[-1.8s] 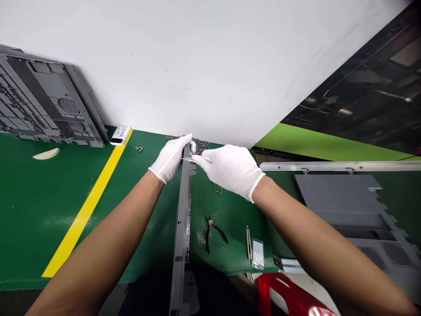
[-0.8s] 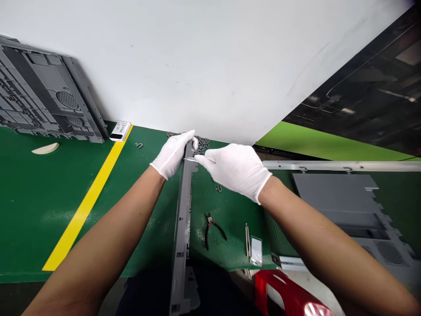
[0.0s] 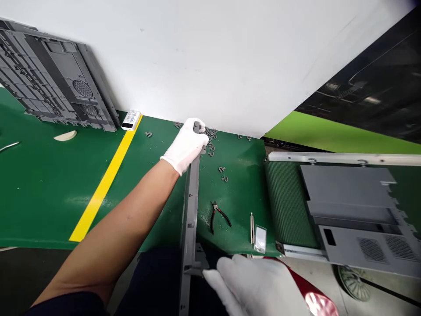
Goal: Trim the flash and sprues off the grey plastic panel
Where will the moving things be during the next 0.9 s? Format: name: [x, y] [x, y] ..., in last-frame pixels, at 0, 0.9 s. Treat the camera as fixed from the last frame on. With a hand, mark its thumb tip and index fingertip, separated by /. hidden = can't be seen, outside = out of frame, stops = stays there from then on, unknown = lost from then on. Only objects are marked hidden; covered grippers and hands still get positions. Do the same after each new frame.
metal trimming knife: [205, 172] [196, 249]

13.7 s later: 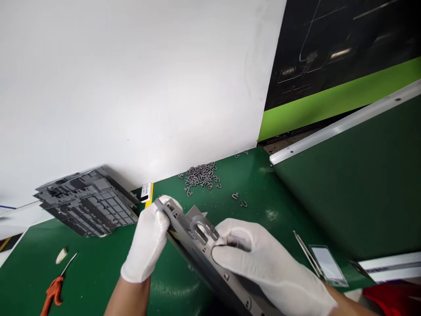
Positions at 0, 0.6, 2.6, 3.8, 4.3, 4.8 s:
grey plastic panel: [210, 263] [185, 288] hidden hidden [240, 227] [222, 229]
black-handled cutting pliers: [271, 258] [271, 258] [271, 258] [271, 258] [258, 243] [296, 284]
right hand: [213, 251]/[217, 259] [198, 260]/[203, 269] [186, 270]/[223, 294] unknown

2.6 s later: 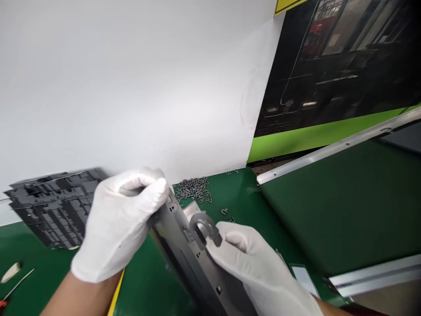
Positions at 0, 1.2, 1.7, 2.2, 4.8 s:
grey plastic panel: [194, 263] hidden [236, 220] [216, 233] [205, 203]
black-handled cutting pliers: hidden [238, 269] [242, 263] [278, 311] [221, 243]

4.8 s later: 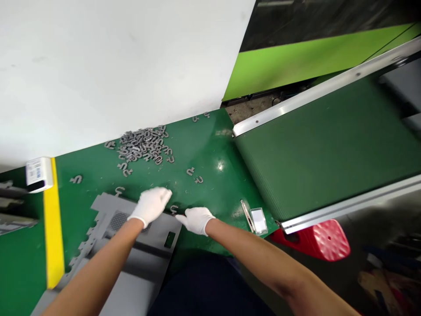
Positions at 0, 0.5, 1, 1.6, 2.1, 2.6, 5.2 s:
grey plastic panel: [122, 259] [122, 259] [122, 259] [68, 273] [64, 257] [43, 266] [55, 300]
black-handled cutting pliers: [182, 213] hidden hidden [142, 206] [127, 203] [126, 203] [193, 218]

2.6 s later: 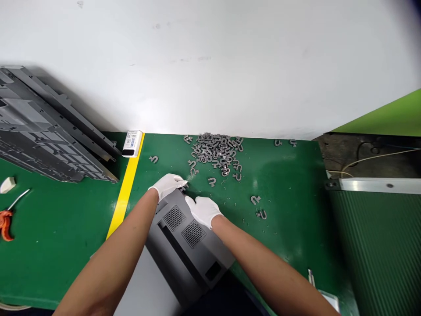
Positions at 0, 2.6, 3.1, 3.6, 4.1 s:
grey plastic panel: [164, 259] [151, 292] [159, 309] outside outside
black-handled cutting pliers: [189, 195] [260, 257] [273, 312] [266, 303] [268, 297]
left hand: [190, 183]/[184, 187] [207, 254]/[201, 234] unknown
right hand: [188, 196]/[194, 208] [259, 236]/[255, 259] [273, 282]/[270, 311] [263, 273]/[256, 298] [264, 272]/[260, 295]

